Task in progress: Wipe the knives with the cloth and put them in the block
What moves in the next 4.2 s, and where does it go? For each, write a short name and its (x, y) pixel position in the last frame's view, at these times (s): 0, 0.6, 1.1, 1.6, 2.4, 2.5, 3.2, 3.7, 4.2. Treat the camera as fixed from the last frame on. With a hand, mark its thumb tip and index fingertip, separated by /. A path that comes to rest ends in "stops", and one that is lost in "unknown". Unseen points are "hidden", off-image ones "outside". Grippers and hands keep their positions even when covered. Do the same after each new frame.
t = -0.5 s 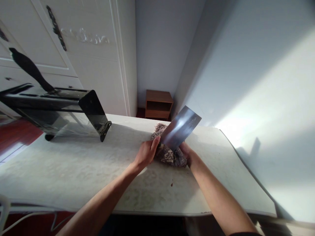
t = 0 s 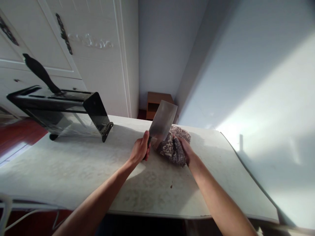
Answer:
steel cleaver with black handle: (160, 125) (162, 125) (160, 123) (163, 124) (168, 130) (168, 130) (170, 134) (170, 136) (171, 137)
gray-brown patterned cloth: (174, 146) (180, 140) (181, 140) (179, 142) (183, 140) (183, 140) (191, 137) stops
left hand: (148, 132)/(149, 147) (149, 135)/(151, 149) (148, 133)/(150, 148) (150, 134)/(150, 149) (154, 137)/(151, 152) (155, 138)/(151, 152) (157, 139)/(150, 154) stops
right hand: (172, 136)/(167, 136) (182, 131)/(174, 133) (173, 139)/(171, 133) (167, 141)/(167, 135) (177, 133)/(179, 131) (178, 133)/(181, 130) (189, 130)/(192, 128) (191, 128)/(192, 127) (189, 130)/(193, 127)

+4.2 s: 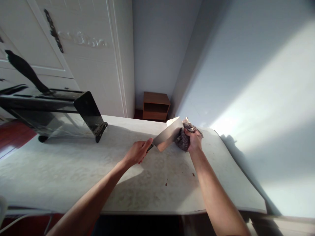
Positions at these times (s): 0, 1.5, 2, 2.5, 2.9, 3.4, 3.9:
steel cleaver with black handle: (165, 136) (163, 151) (162, 150) (163, 150) (162, 148) (162, 147) (161, 142)
left hand: (152, 139)/(146, 154) (153, 144)/(143, 160) (154, 144)/(144, 159) (153, 144)/(143, 159) (153, 143)/(144, 158) (153, 142)/(145, 157) (151, 140)/(145, 155)
right hand: (184, 129)/(188, 126) (180, 135)/(181, 135) (178, 130)/(182, 136) unknown

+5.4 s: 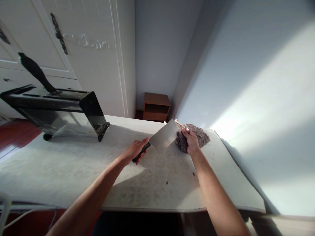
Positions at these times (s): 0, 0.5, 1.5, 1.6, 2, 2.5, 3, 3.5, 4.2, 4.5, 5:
steel cleaver with black handle: (161, 138) (160, 133) (160, 131) (160, 131) (161, 129) (161, 125) (158, 121) (163, 121) (163, 120) (164, 121) (149, 117)
gray-brown patterned cloth: (191, 137) (189, 137) (186, 138) (185, 138) (176, 142) (173, 144) (176, 138) (178, 136) (172, 138) (173, 138) (175, 138)
left hand: (150, 137)/(146, 152) (149, 135)/(146, 149) (148, 134)/(146, 148) (149, 135)/(147, 148) (150, 135)/(149, 149) (146, 134)/(150, 147) (144, 132)/(148, 144) (149, 136)/(152, 146) (149, 139)/(150, 148) (148, 139)/(148, 148) (140, 133)/(145, 143)
right hand: (182, 129)/(182, 131) (178, 131)/(178, 131) (178, 130)/(179, 131) (176, 130)/(177, 132) (166, 135)/(164, 136) (165, 136)/(164, 139) (183, 127)/(181, 129) (187, 128)/(184, 129) (158, 143)/(156, 136) (158, 143)/(154, 137) (160, 138)/(157, 135)

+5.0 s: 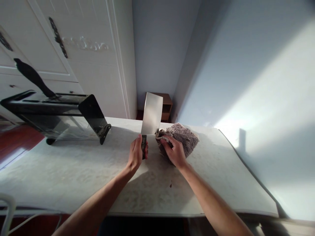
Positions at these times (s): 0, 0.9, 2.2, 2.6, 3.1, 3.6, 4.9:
steel cleaver with black handle: (151, 118) hidden (169, 128) (168, 131) (167, 131) (165, 127) (72, 109)
gray-brown patterned cloth: (178, 139) (176, 141) (175, 145) (178, 143) (184, 139) (179, 140) hidden
right hand: (163, 140)/(159, 136) (176, 133)/(174, 134) (166, 139)/(167, 137) (183, 129)/(184, 129) (192, 131)/(190, 130) (181, 131)/(180, 129) unknown

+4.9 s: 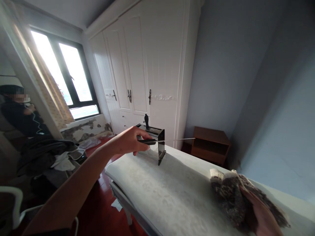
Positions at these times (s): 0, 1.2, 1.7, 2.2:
steel cleaver with black handle: (170, 140) (221, 183) (219, 186) (224, 188)
gray-brown patterned cloth: hidden (238, 202) (234, 199) (222, 189)
left hand: (150, 148)/(154, 143) (203, 201)/(210, 194) (209, 209)/(207, 177) outside

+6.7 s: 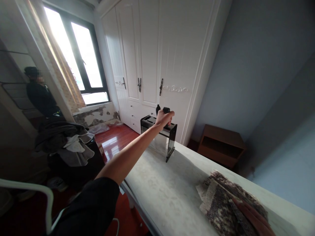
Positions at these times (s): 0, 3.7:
left hand: (174, 115)/(170, 117) (158, 102)/(157, 99)
right hand: (245, 210)/(232, 202) (238, 210)/(230, 201)

